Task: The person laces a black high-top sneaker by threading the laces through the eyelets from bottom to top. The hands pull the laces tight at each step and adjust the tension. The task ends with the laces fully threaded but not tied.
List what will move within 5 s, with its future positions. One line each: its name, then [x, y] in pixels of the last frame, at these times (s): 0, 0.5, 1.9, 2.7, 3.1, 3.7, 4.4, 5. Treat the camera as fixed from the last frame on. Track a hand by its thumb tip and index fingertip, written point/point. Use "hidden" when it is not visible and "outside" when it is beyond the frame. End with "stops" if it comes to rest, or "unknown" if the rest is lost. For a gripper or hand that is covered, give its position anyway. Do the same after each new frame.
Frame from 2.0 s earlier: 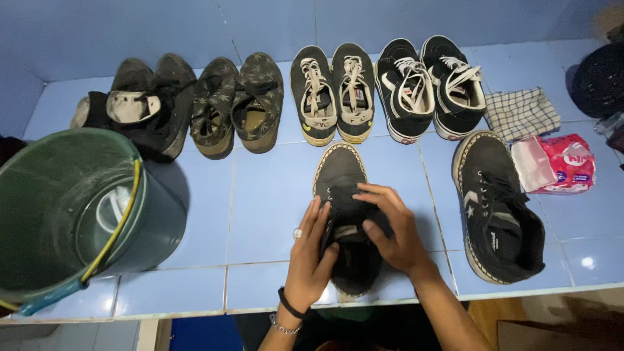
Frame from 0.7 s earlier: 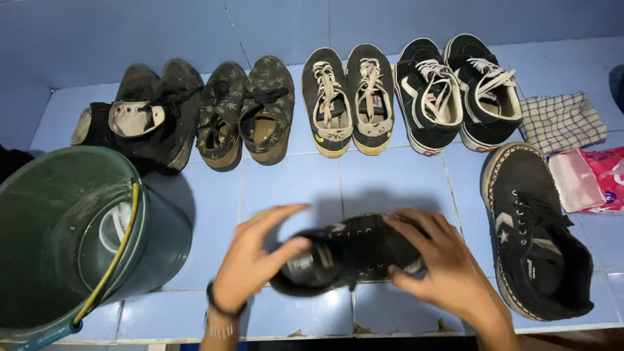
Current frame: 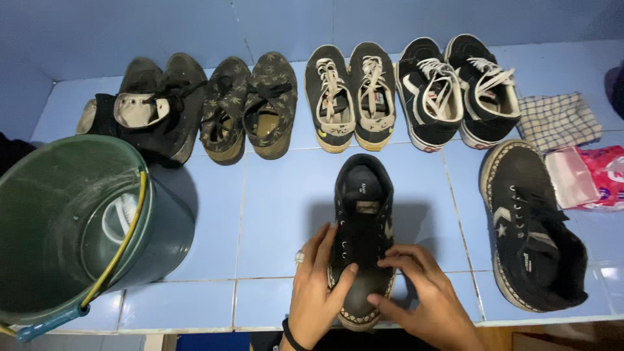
black shoelace: [361, 246] [367, 246] [371, 256] [387, 257] [396, 252] [394, 248] [369, 239] [377, 248]
left hand: [352, 266]/[335, 227] [371, 260]/[344, 199] [363, 257]/[360, 218] [366, 253]/[361, 218] [367, 252]/[361, 218] [367, 259]/[362, 223] [366, 244]/[362, 223] [367, 249]/[365, 229]
right hand: [371, 297]/[380, 263] [391, 241]/[389, 238] [392, 277]/[384, 271] [435, 295]/[437, 293] [528, 307]/[518, 298] [534, 293]/[527, 287] [379, 244]/[378, 239] [395, 250]/[401, 257]

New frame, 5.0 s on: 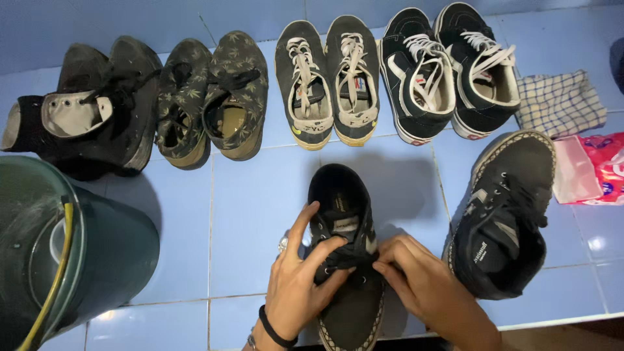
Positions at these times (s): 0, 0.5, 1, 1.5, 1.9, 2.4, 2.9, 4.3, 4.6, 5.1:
black sneaker with star logo and stitched sole: [503, 215] [503, 215] [503, 215] [505, 222] [541, 227] [555, 230] stops
black shoelace: [359, 257] [353, 263] [355, 269] [359, 273] [359, 273] [359, 273] [341, 255] [339, 249] [342, 253] [341, 245]
left hand: [347, 265]/[344, 244] [359, 271]/[343, 251] [363, 275]/[349, 244] [345, 268]/[345, 256] [343, 266]/[345, 258] [344, 268]/[345, 258] [321, 256]/[331, 253] [324, 258]/[331, 255] [314, 264]/[320, 261] [253, 260]/[250, 250]
right hand: [378, 265]/[384, 271] [364, 270]/[378, 281] [385, 293]/[385, 292] [460, 291]/[485, 276] [554, 323]/[560, 301] [588, 304]/[622, 285] [349, 266]/[340, 247] [349, 251]/[350, 248] [363, 258]/[361, 254] [375, 226]/[383, 224]

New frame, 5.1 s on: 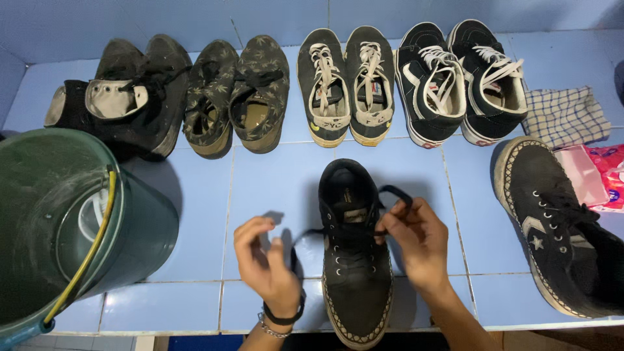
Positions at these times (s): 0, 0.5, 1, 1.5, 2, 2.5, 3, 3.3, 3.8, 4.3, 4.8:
black shoelace: [353, 234] [357, 226] [352, 233] [353, 247] [353, 254] [345, 233] [343, 234] [351, 242] [354, 246] [345, 232] [347, 235]
left hand: [272, 238]/[270, 228] [358, 234]/[345, 237] [338, 238]/[321, 238] [245, 253]/[240, 279] [236, 272]/[246, 245] [325, 220]/[335, 201] [320, 218]/[327, 206] [320, 218]/[326, 208] [319, 219]/[328, 209] [328, 223]/[327, 209] [327, 221]/[327, 208]
right hand: [387, 217]/[395, 216] [374, 234]/[374, 208] [373, 224]/[388, 218] [550, 257]/[534, 253] [449, 247]/[442, 233] [339, 237]/[339, 236] [331, 259]/[344, 242] [375, 251]/[371, 249] [394, 196]/[371, 154] [337, 239]/[340, 234] [331, 240]/[343, 234]

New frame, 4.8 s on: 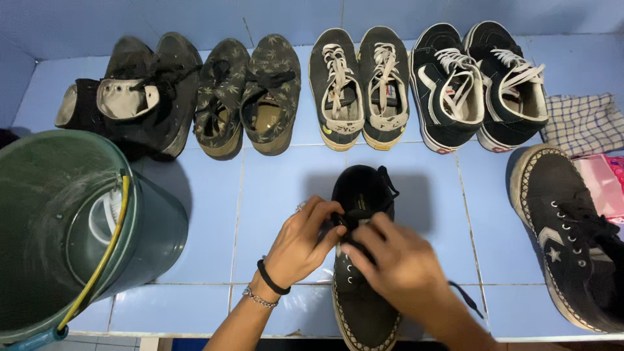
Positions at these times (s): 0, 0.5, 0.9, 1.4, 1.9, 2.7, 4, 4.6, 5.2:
black sneaker with star logo and stitched sole: [366, 258] [366, 258] [366, 258] [366, 260] [366, 260] [367, 261] [368, 261] [359, 247] [361, 250]
black shoelace: [361, 242] [372, 254] [360, 243] [358, 243] [357, 244] [359, 244] [356, 239] [369, 271] [373, 261]
left hand: [341, 228]/[340, 214] [340, 226]/[341, 212] [341, 226]/[342, 212] [341, 225]/[341, 211] [341, 225]/[342, 211] [341, 227]/[342, 213] [340, 224]/[341, 213] [333, 223]/[332, 198] [344, 226]/[333, 207]
right hand: [345, 247]/[357, 242] [373, 269]/[385, 264] [357, 262]/[379, 266] [347, 251]/[367, 251] [353, 247]/[364, 248] [351, 252]/[368, 258] [350, 251]/[357, 254] outside/[381, 348] [430, 235]/[417, 225]

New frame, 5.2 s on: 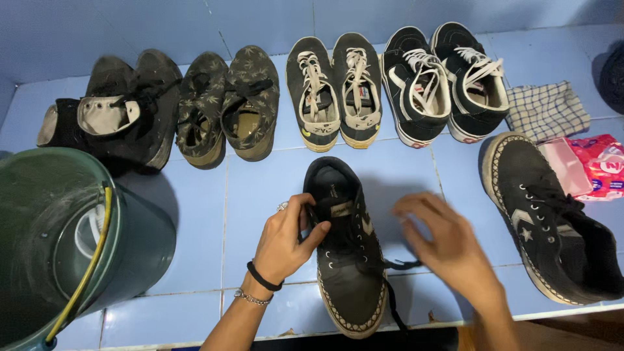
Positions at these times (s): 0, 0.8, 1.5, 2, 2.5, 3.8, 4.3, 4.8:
black shoelace: [355, 253] [352, 247] [356, 245] [349, 239] [352, 253] [354, 244] [350, 240] [349, 231]
left hand: [326, 223]/[315, 206] [327, 224]/[314, 207] [349, 252]/[341, 249] [239, 229]/[233, 258] [372, 266]/[351, 218] [346, 251]/[322, 185] [350, 269]/[323, 197] [350, 266]/[321, 198]
right hand: [406, 224]/[393, 216] [362, 233]/[372, 252] [369, 225]/[387, 225] [456, 205]/[446, 202] [405, 225]/[392, 219] [369, 240]/[360, 230] [369, 240]/[380, 241] [374, 214]/[374, 224]

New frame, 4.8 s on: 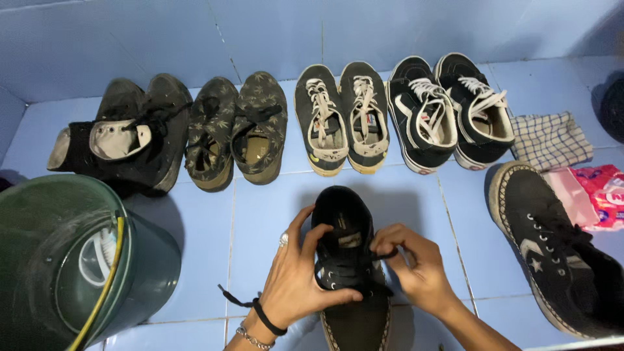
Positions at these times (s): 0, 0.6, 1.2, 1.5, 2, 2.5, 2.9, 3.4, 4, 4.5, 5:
black sneaker with star logo and stitched sole: [350, 272] [352, 276] [351, 279] [353, 278] [351, 280] [350, 280] [353, 281] [353, 294] [352, 283] stops
black shoelace: [359, 263] [366, 266] [372, 277] [370, 275] [364, 283] [350, 279] [352, 276] [352, 301] [350, 289] [351, 313] [355, 286]
left hand: [359, 299]/[329, 228] [360, 297]/[331, 228] [359, 294]/[331, 229] [358, 289]/[331, 228] [357, 293]/[330, 228] [326, 283]/[316, 264] [280, 245]/[287, 265] [311, 280]/[327, 283] [332, 283]/[320, 294] outside [336, 304]/[328, 307]
right hand: [384, 246]/[383, 255] [401, 243]/[406, 258] [380, 290]/[431, 285] [390, 251]/[419, 261] [422, 247]/[446, 251] [369, 292]/[374, 269] [387, 264]/[391, 276] [362, 340]/[354, 337] [375, 264]/[382, 288] [364, 321]/[359, 320] [417, 272]/[410, 260]

